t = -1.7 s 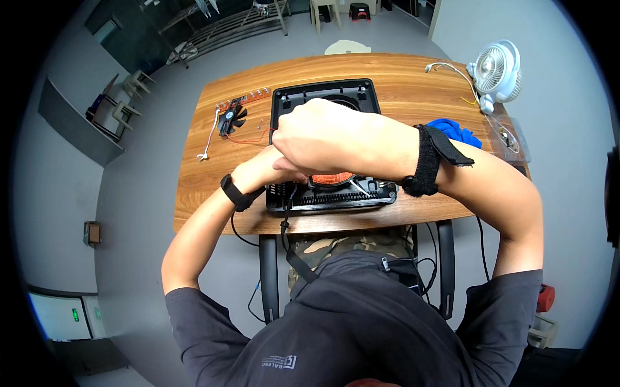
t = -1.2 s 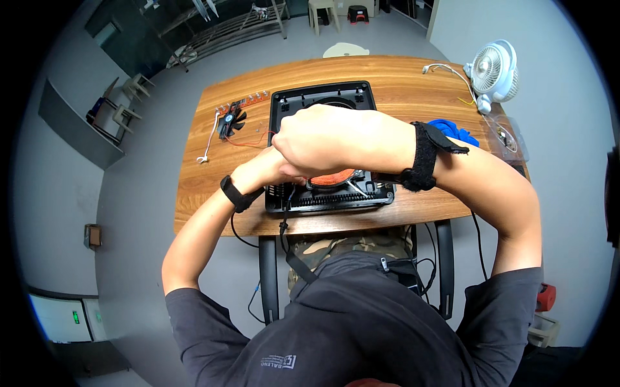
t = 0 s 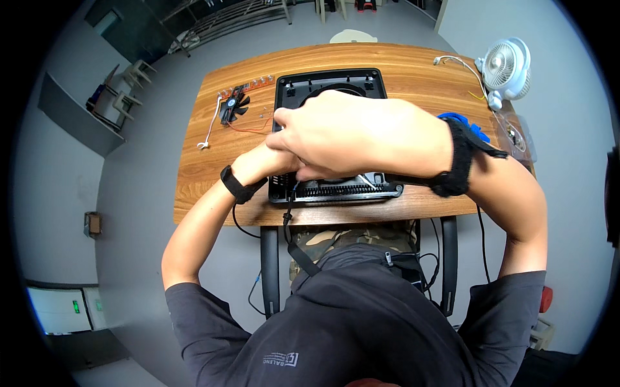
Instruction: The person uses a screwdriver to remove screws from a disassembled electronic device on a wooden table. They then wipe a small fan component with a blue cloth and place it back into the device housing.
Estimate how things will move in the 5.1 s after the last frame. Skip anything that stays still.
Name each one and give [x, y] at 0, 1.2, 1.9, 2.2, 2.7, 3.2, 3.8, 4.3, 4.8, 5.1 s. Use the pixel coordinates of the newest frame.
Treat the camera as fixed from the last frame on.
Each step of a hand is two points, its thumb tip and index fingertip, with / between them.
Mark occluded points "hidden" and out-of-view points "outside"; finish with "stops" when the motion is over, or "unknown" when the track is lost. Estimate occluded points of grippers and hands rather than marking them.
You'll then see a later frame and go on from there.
right hand: [300, 162]/[301, 142] [297, 159]/[299, 144] [300, 164]/[304, 153] [306, 149]/[312, 139] [313, 145]/[312, 135] [303, 139]/[309, 131] [308, 146]/[298, 136] [298, 156]/[297, 145] [304, 154]/[301, 146] [289, 150]/[287, 134]

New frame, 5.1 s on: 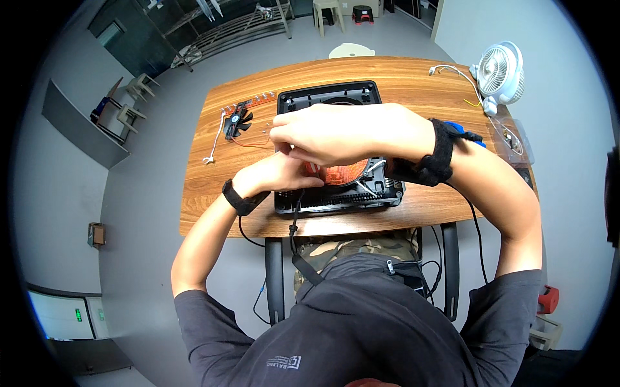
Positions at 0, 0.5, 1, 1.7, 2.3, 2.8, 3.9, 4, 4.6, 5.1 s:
red and white patterned screwdriver: [308, 166] [307, 158] [307, 152] [312, 153] [315, 155] [306, 132] [328, 93] stops
left hand: [319, 185]/[319, 174] [316, 186]/[316, 175] [321, 183]/[316, 169] [314, 187]/[320, 176] [313, 187]/[314, 181] [309, 168]/[306, 165] [258, 136]/[258, 132] [258, 135]/[258, 132] [233, 136]/[227, 123] [233, 131]/[226, 122]
right hand: [293, 163]/[291, 148] [304, 160]/[296, 146] [304, 162]/[299, 132] [311, 161]/[301, 149] [319, 152]/[306, 143] [313, 130]/[299, 118] [342, 91]/[333, 80] stops

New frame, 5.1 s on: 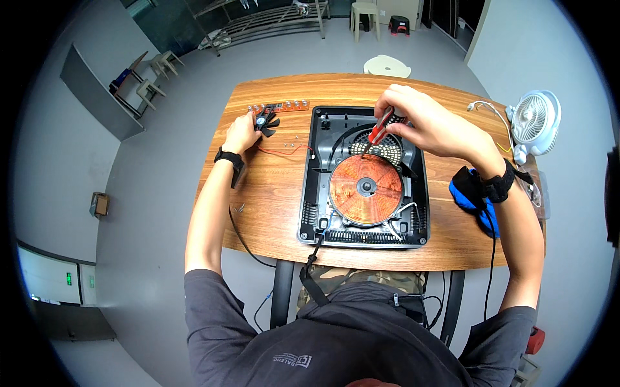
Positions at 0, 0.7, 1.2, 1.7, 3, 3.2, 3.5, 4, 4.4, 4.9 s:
red and white patterned screwdriver: [379, 130] [376, 132] [378, 133] [381, 134] [367, 147] [373, 152] [371, 161] [373, 162] [367, 182] [357, 190]
small black cooling fan: [264, 121] [271, 118] [273, 115] [276, 111] [275, 125] stops
left hand: [259, 133]/[252, 123] [263, 131]/[266, 127] [266, 129]/[266, 126] [273, 127]/[273, 125] [322, 185]/[322, 182] [335, 189]/[333, 184] [338, 194]/[334, 187] [340, 195]/[338, 189] [345, 213]/[343, 206] [337, 214]/[341, 205]
right hand: [389, 129]/[384, 116] [387, 133]/[381, 119] [388, 134]/[382, 120] [391, 135]/[385, 121] [372, 134]/[371, 110] [377, 141]/[377, 117] [374, 151]/[371, 127] [374, 151]/[371, 127] [359, 177]/[361, 144] [351, 191]/[352, 160]

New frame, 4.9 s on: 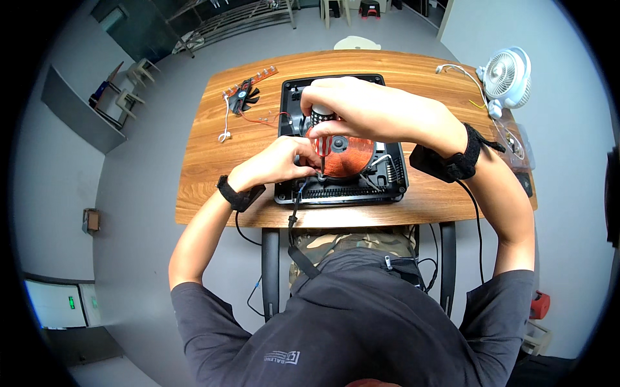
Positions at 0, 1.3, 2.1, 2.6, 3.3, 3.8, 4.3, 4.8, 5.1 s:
red and white patterned screwdriver: [323, 135] [316, 142] [317, 142] [319, 141] [316, 144] [314, 144] [314, 145] [319, 144] [319, 144]
left hand: [313, 175]/[316, 165] [321, 169]/[319, 153] [321, 163]/[317, 148] [328, 168]/[321, 149] [318, 165]/[314, 151] [318, 165]/[320, 143] [315, 164]/[313, 150] [324, 167]/[325, 147] [324, 166]/[316, 152]
right hand: [316, 136]/[314, 110] [316, 148]/[314, 121] [311, 142]/[318, 120] [314, 146]/[319, 126] [313, 147]/[321, 130] [316, 147]/[315, 129] [315, 152]/[319, 130] [319, 149]/[325, 127] [312, 149]/[339, 129]

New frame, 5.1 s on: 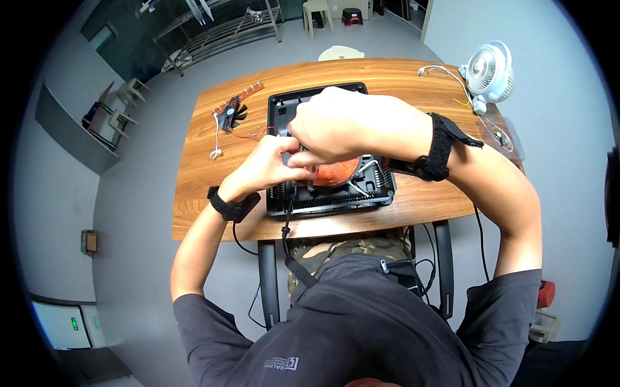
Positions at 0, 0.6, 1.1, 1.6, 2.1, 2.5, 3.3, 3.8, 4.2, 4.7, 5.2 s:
red and white patterned screwdriver: [305, 155] [300, 154] [309, 152] [307, 153] [304, 153] [301, 155] [316, 112] [387, 74] [407, 91] [400, 110] [398, 131]
left hand: [313, 176]/[304, 163] [311, 176]/[308, 156] [311, 174]/[310, 152] [311, 177]/[309, 159] [312, 177]/[309, 156] [308, 177]/[307, 158] [293, 159]/[298, 145] [254, 144]/[253, 140] [266, 144]/[264, 141] [262, 152]/[260, 149] [259, 169]/[257, 166]
right hand: [299, 160]/[323, 139] [300, 161]/[309, 138] [295, 156]/[303, 134] [306, 162]/[308, 135] [301, 162]/[309, 137] [302, 160]/[308, 138] [312, 106]/[331, 84] [400, 76]/[405, 73] [411, 96]/[418, 90] [410, 123]/[421, 120] [405, 152]/[419, 140]

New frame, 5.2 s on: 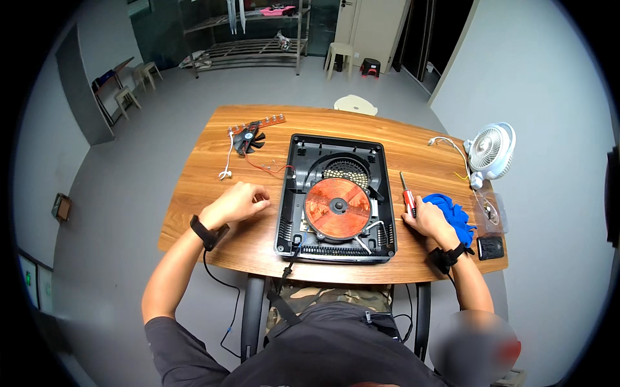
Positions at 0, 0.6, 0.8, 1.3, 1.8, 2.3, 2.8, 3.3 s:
red and white patterned screwdriver: [409, 198] [412, 192] [419, 189] [430, 180] [427, 184] [447, 205] [466, 215] [466, 215]
small black cooling fan: [249, 138] [249, 138] [249, 138] [252, 136] [248, 130] [329, 158] [383, 196] [396, 188]
blue cloth: [450, 215] [450, 215] [450, 215] [450, 215] [450, 215] [450, 215] [447, 217] [459, 199]
left hand: [268, 203]/[266, 199] [238, 173]/[234, 168] [236, 145]/[232, 141] [250, 142]/[241, 132] [250, 133]/[242, 130] [323, 165]/[322, 143] [379, 203]/[380, 182] [396, 197]/[394, 173]
right hand: [404, 215]/[418, 205] [399, 211]/[414, 201] [399, 212]/[413, 203] [398, 213]/[411, 202] [397, 211]/[411, 202] [408, 206]/[416, 203] [439, 228]/[443, 205] [430, 188]/[432, 167]

